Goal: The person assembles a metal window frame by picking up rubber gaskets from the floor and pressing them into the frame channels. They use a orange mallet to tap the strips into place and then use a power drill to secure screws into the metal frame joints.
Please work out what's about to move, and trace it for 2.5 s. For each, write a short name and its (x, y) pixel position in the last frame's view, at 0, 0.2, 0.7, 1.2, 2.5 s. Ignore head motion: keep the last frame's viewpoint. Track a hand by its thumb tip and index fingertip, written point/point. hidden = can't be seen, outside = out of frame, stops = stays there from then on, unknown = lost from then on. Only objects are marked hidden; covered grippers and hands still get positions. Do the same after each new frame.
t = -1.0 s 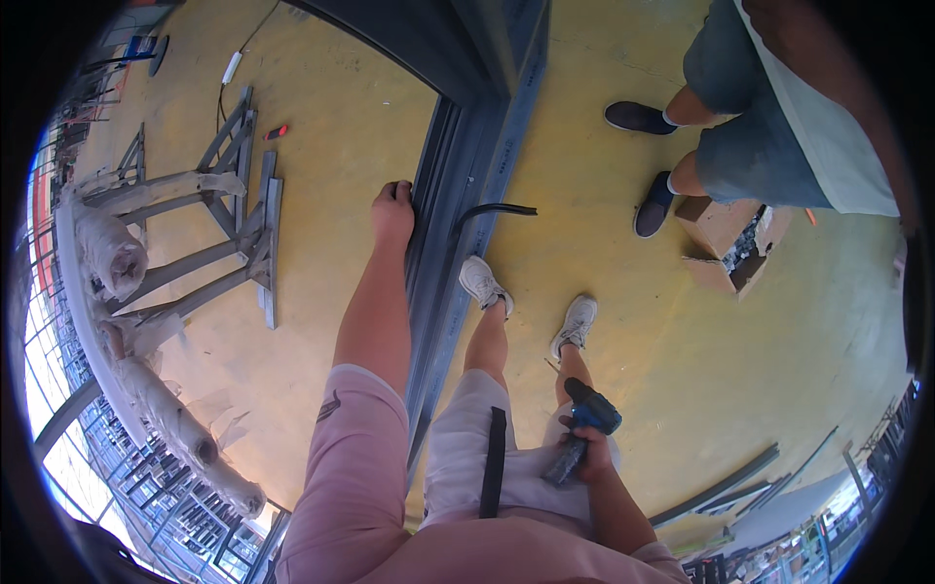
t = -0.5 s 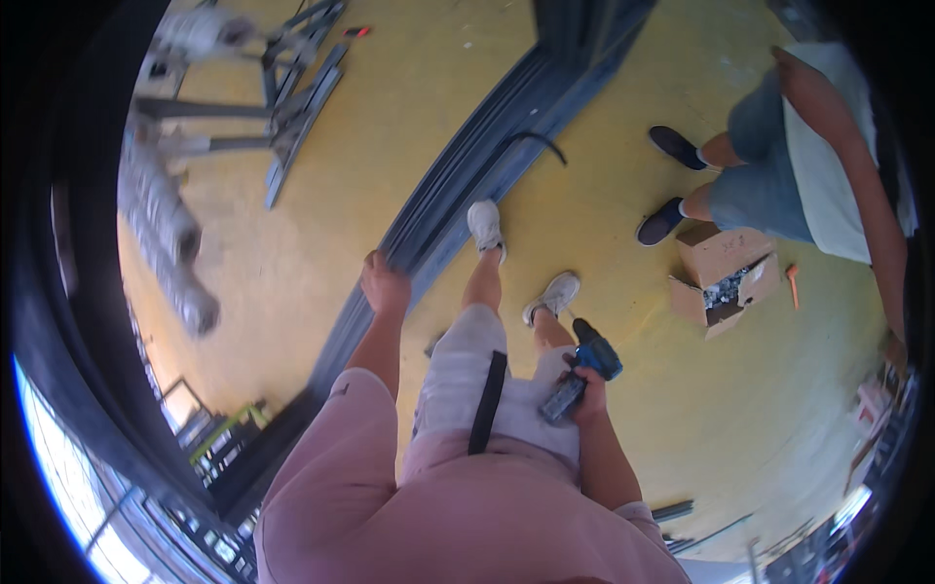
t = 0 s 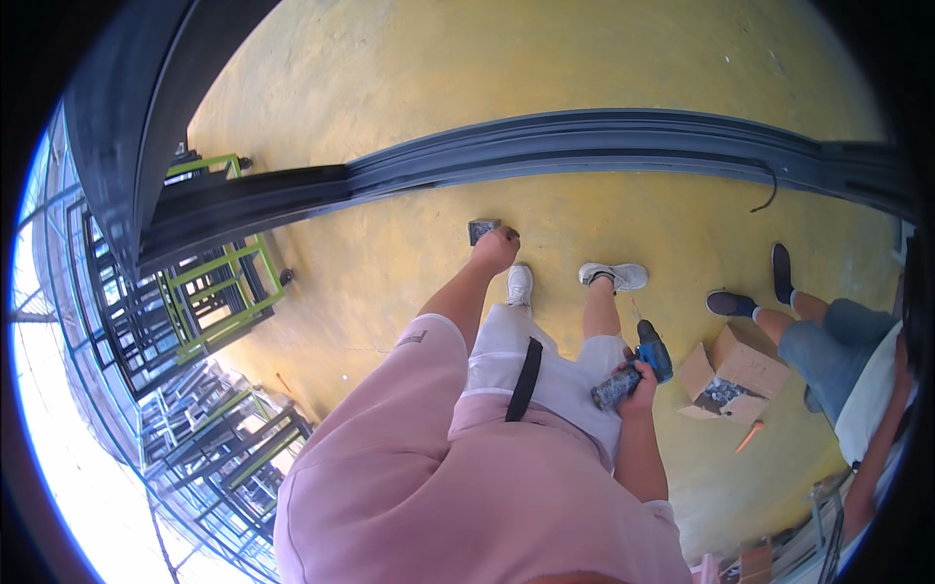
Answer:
blue and black cordless power drill: (643, 365) (621, 364) (580, 369) (572, 372) (518, 364)
left hand: (514, 239)/(512, 233) (464, 216)/(460, 209) (421, 189)/(400, 187) (418, 193)/(399, 190) (399, 182)/(400, 151)
right hand: (639, 360)/(632, 350) (614, 364)/(609, 353) (570, 373)/(572, 365) (562, 376)/(561, 368) (506, 362)/(502, 354)

